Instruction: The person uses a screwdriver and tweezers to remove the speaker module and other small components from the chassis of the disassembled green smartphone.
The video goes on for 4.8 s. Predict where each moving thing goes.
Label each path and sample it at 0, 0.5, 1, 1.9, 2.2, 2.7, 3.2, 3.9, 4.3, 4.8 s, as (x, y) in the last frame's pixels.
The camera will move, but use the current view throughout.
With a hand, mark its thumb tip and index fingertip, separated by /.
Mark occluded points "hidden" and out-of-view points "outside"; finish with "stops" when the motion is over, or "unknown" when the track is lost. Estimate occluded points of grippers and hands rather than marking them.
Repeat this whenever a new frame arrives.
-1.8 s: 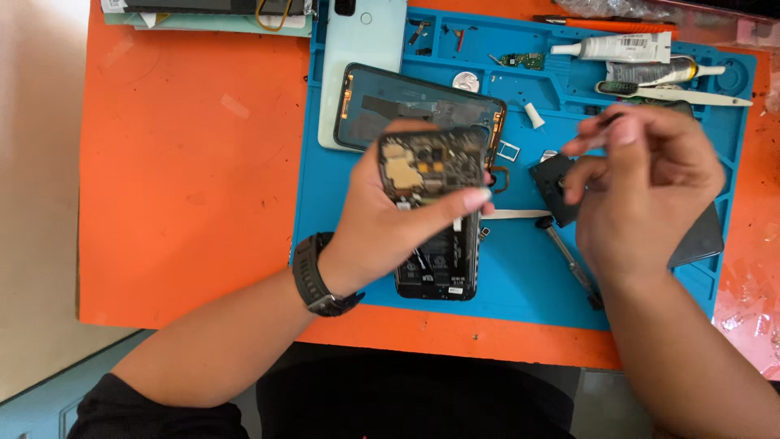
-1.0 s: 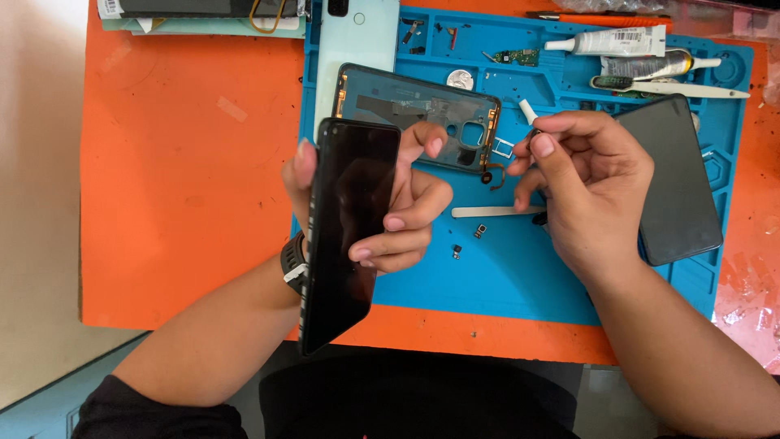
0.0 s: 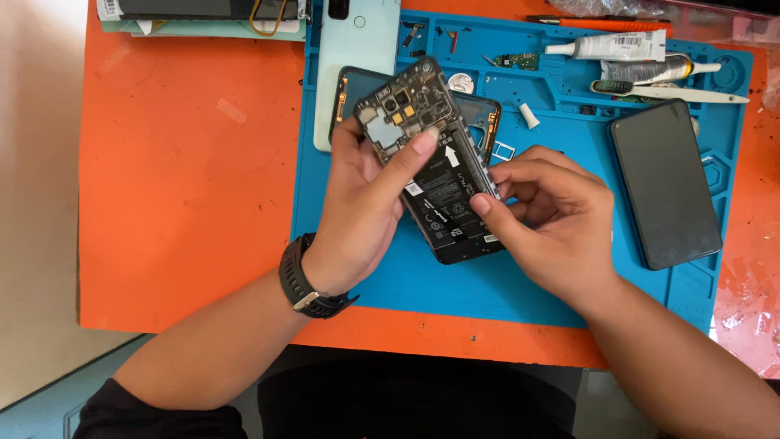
opened smartphone chassis with exposed board and battery: (433, 166) (407, 230) (402, 229) (429, 217) (443, 228) (449, 234) (448, 234) (454, 236) (455, 240) (430, 210)
small front camera module: hidden hidden (550, 181) (543, 146) (520, 174) (509, 176) (501, 173) (508, 185) (513, 185) (471, 138)
left hand: (420, 142)/(393, 109) (419, 223)/(503, 163) (376, 149)/(495, 156) (448, 167)/(438, 135) (463, 185)/(473, 158) (469, 196)/(479, 167) (464, 189)/(471, 164) (471, 202)/(477, 173) (475, 207)/(482, 177) (437, 158)/(439, 141)
right hand: (480, 201)/(488, 178) (496, 212)/(487, 205) (550, 186)/(572, 151) (547, 151)/(556, 146) (524, 181)/(525, 167) (508, 183)/(517, 167) (520, 181)/(524, 151) (506, 191)/(524, 159) (513, 187)/(517, 183) (526, 165)/(531, 168)

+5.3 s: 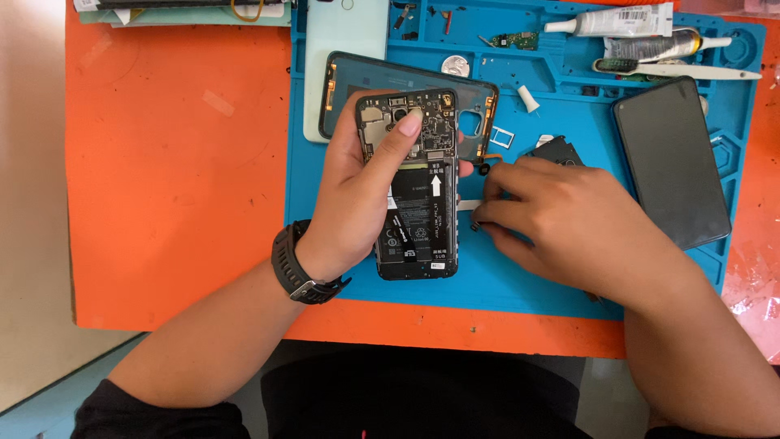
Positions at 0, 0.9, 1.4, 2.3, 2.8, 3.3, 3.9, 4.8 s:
opened smartphone chassis with exposed board and battery: (412, 185) (440, 233) (450, 240) stops
small front camera module: (446, 100) (491, 156) (514, 185) hidden hidden (507, 170) (508, 171) hidden
tiny black camera module with connector: (475, 226) (467, 193) (477, 185) (464, 190) (468, 190) (471, 176) (471, 178) (465, 187)
left hand: (415, 123)/(423, 109) (447, 162)/(478, 159) (451, 174)/(475, 176) (441, 162)/(476, 166) (455, 177)/(472, 170) (453, 180)/(470, 164) (450, 179)/(465, 163) (441, 163)/(464, 171)
right hand: (487, 226)/(492, 219) (470, 199)/(471, 193) (469, 191)/(477, 169) (470, 191)/(473, 186) (466, 191)/(483, 186) (458, 207)/(483, 149) (465, 193)/(490, 158) (464, 191)/(467, 184)

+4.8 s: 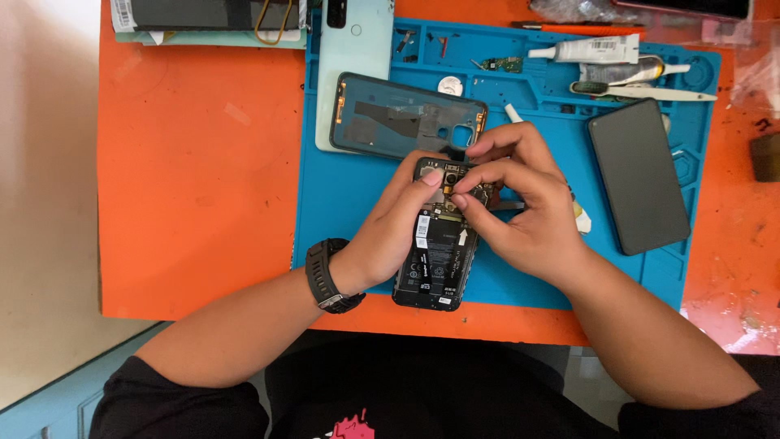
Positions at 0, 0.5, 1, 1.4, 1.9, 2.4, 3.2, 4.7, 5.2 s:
opened smartphone chassis with exposed board and battery: (444, 233) (440, 235) (441, 232) (440, 231) (439, 231) (439, 233) (440, 232) (444, 232) (413, 186)
small front camera module: hidden hidden hidden hidden hidden hidden (485, 174) (491, 178) (456, 134)
tiny black camera module with connector: (456, 191) (461, 184) (455, 190) (452, 192) (459, 183) hidden hidden (461, 187) (429, 146)
left hand: (436, 171)/(456, 178) (446, 182)/(459, 178) (436, 174)/(458, 170) (434, 173)/(456, 170) (434, 171)/(453, 174) (450, 182)/(457, 175) (450, 184)/(453, 176) (442, 187)/(453, 177) (392, 127)/(438, 122)
right hand: (456, 196)/(458, 189) (453, 193)/(471, 167) (451, 194)/(455, 180) (450, 197)/(459, 184) (464, 190)/(467, 191) (457, 195)/(465, 182) (459, 202)/(470, 162) (458, 208)/(471, 167) (503, 171)/(519, 154)

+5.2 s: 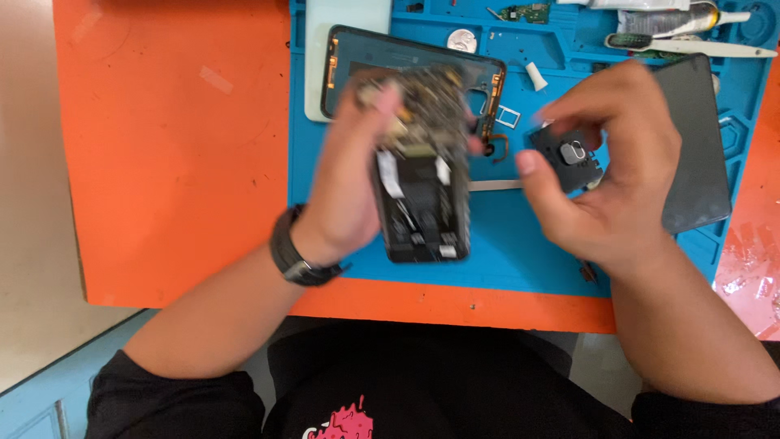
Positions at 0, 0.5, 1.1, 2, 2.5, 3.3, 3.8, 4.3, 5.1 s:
opened smartphone chassis with exposed board and battery: (418, 165) (396, 139) (414, 163) (458, 236) (457, 222) stops
small front camera module: (470, 100) (426, 41) (454, 77) (523, 180) (514, 154) (515, 157) (510, 150) (506, 145) hidden
tiny black camera module with connector: (436, 115) (393, 60) (419, 92) (491, 182) (480, 161) (479, 160) (478, 159) hidden hidden
tiny black camera module with connector: hidden (457, 229) (469, 246) (474, 178) (478, 176) hidden hidden hidden (474, 173)
left hand: (392, 92)/(448, 85) (371, 55)/(412, 53) (373, 69)/(449, 85) (459, 164)/(481, 177) (458, 157)/(476, 145) (464, 163)/(478, 155) (460, 165)/(471, 148) (451, 161)/(471, 145) (458, 161)/(475, 153)
right hand: (525, 145)/(545, 124) (456, 248)/(461, 228) (471, 249)/(468, 251) (467, 182)/(478, 162) (477, 180)/(510, 120) (467, 178)/(473, 137) (464, 180)/(466, 130) (466, 161)/(468, 154) (469, 170)/(478, 161)

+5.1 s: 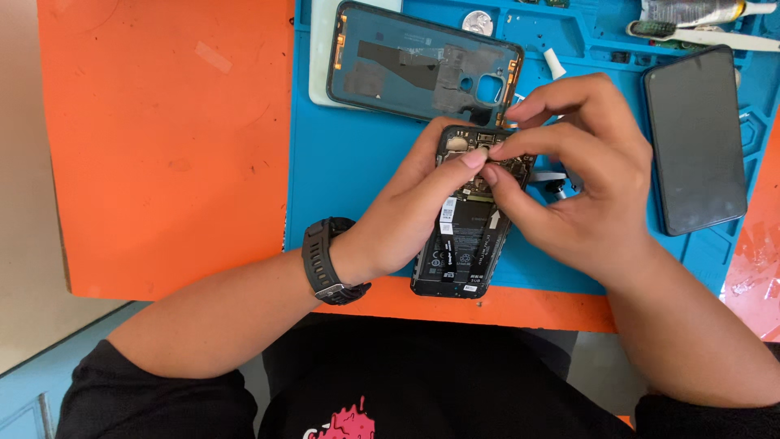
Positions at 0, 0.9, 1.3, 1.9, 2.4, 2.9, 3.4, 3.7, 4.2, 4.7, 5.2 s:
opened smartphone chassis with exposed board and battery: (468, 213) (472, 215) (475, 217) (477, 218) (479, 216) (471, 197) (469, 161) (514, 134) (533, 179) stops
small front camera module: hidden (535, 149) (537, 150) (539, 153) (538, 150) (525, 122) (511, 62) (581, 26) (614, 105) stops
tiny black camera module with connector: hidden (501, 157) (502, 159) (504, 161) (502, 161) (487, 134) (470, 88) (528, 47) (564, 117) stops
tiny black camera module with connector: (491, 162) hidden hidden hidden hidden (485, 150) (471, 107) (526, 68) (560, 134) stops
left hand: (475, 148)/(491, 141) (477, 162)/(489, 150) (472, 159)/(489, 151) (475, 164)/(491, 151) (478, 169)/(493, 150) (466, 150)/(479, 124) (469, 170)/(446, 75) (484, 172)/(477, 62) (501, 202)/(504, 110) stops
right hand: (486, 159)/(497, 149) (481, 179)/(489, 128) (483, 180)/(491, 133) (483, 181)/(493, 136) (482, 176)/(489, 135) (486, 178)/(518, 110) (483, 186)/(511, 126) (531, 151)/(568, 102) (518, 162)/(554, 108) (520, 164)/(550, 108) (524, 160)/(552, 102)

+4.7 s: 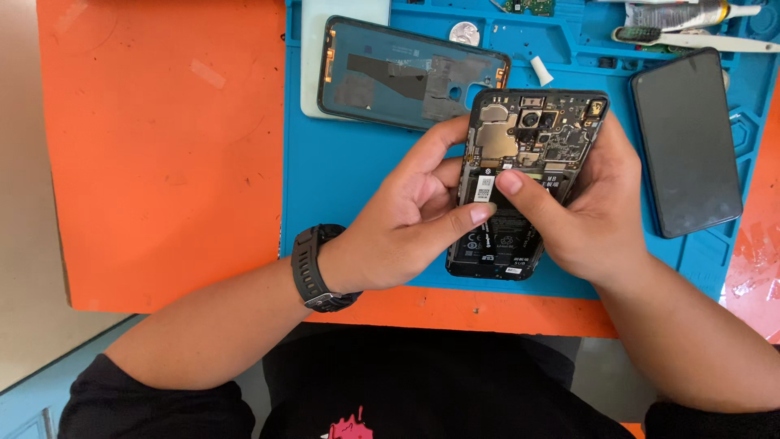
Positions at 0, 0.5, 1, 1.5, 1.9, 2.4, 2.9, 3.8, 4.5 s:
opened smartphone chassis with exposed board and battery: (518, 185) (520, 184) (520, 186) (521, 188) (523, 185) (523, 189) (419, 190) (390, 251) (390, 253)
small front camera module: (596, 107) (598, 110) (599, 119) (597, 122) (598, 120) (610, 130) (537, 205) (456, 287) (457, 287)
tiny black camera module with connector: (547, 119) (551, 123) (554, 129) (554, 132) (553, 130) (563, 135) (512, 194) (450, 264) (453, 263)
tiny black camera module with connector: (544, 138) (546, 140) (549, 145) (549, 147) (549, 145) (556, 152) (504, 204) (442, 265) (442, 262)
round fingerprint sensor with orange flex cable: hidden hidden hidden hidden hidden hidden (507, 147) (498, 145) (444, 193)
left hand: (487, 207)/(491, 118) (487, 210)/(491, 118) (490, 210)/(500, 126) (493, 215)/(500, 129) (497, 212)/(505, 126) (493, 209)/(510, 117) (438, 257)/(433, 133) (415, 304)/(443, 223) (447, 199)/(454, 166)
right hand: (506, 171)/(534, 115) (510, 166)/(537, 109) (509, 171)/(540, 112) (509, 169)/(538, 118) (510, 163)/(536, 127) (514, 163)/(555, 122) (554, 116)/(589, 79) (503, 152)/(513, 119) (454, 201)/(458, 189)

